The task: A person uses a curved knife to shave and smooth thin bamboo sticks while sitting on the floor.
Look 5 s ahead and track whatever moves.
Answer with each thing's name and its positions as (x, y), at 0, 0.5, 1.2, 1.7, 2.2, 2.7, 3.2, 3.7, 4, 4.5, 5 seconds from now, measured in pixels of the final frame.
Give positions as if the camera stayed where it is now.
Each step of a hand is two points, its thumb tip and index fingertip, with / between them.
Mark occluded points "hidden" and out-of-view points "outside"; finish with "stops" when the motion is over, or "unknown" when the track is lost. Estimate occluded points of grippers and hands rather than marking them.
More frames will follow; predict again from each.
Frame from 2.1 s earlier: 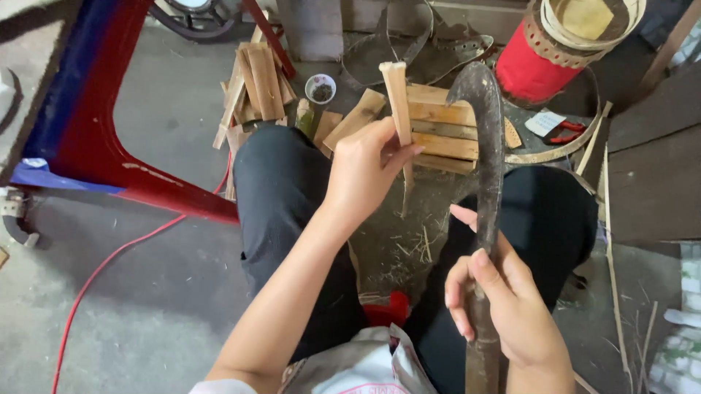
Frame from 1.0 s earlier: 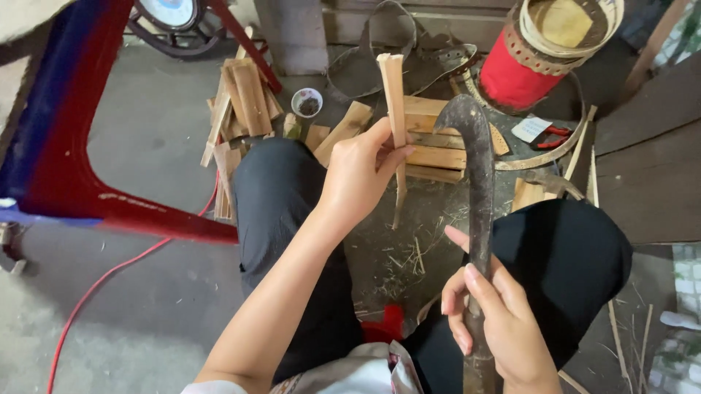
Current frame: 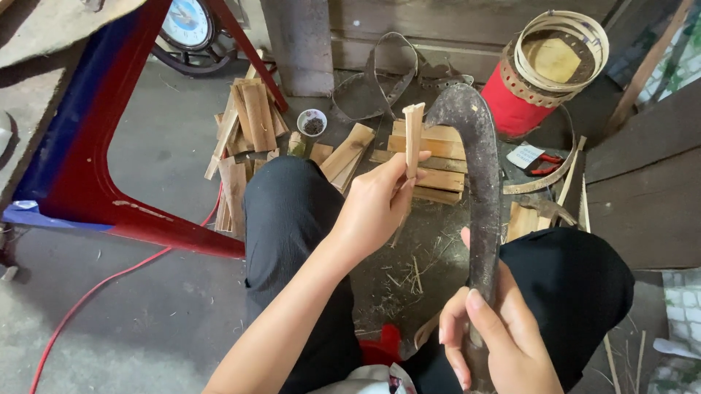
thin bamboo stick: (412, 172) (428, 176) (433, 178) (458, 195) (468, 200) (466, 202) (466, 201) (432, 182) (347, 125) (396, 148) (399, 168)
curved hooked knife: (483, 254) (521, 257) (549, 267) (541, 272) (547, 283) (548, 285) (547, 287) (555, 272) (438, 278) (382, 309) (385, 311)
left hand: (408, 189)/(422, 152) (424, 193)/(415, 186) (430, 195)/(425, 184) (447, 211)/(446, 198) (455, 217)/(458, 201) (455, 217)/(458, 202) (453, 215)/(459, 203) (430, 195)/(423, 184) (372, 142)/(374, 125) (345, 142)/(342, 127) (360, 158)/(358, 143)
right hand: (473, 296)/(468, 236) (515, 291)/(504, 229) (526, 308)/(501, 262) (525, 321)/(501, 266) (530, 332)/(507, 278) (531, 332)/(507, 279) (530, 337)/(506, 284) (534, 302)/(521, 259) (431, 286)/(442, 266) (397, 331)/(392, 288) (380, 298)/(388, 263)

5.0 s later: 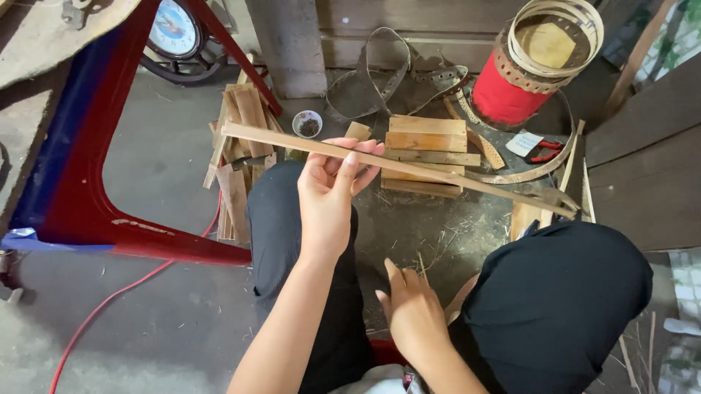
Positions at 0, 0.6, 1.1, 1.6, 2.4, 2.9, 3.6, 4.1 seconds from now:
thin bamboo stick: (394, 165) (379, 166) (366, 161) (363, 166) (443, 226) (461, 241) (298, 140) (295, 145)
curved hooked knife: (391, 308) (393, 309) (405, 311) (395, 296) (422, 314) (422, 314) (403, 309) (408, 300)
left hand: (354, 157)/(351, 142) (359, 161)/(356, 145) (368, 160)/(363, 146) (377, 172)/(371, 163) (433, 231)/(432, 221) (446, 246)/(458, 226) (271, 131)/(266, 115) (244, 137)/(237, 126)
right hand: (384, 296)/(390, 261) (400, 339)/(393, 314) (418, 352)/(405, 314) (389, 280)/(395, 252) (467, 259)/(498, 221) (473, 260)/(489, 252) (412, 309)/(416, 277) (401, 296)/(399, 281)

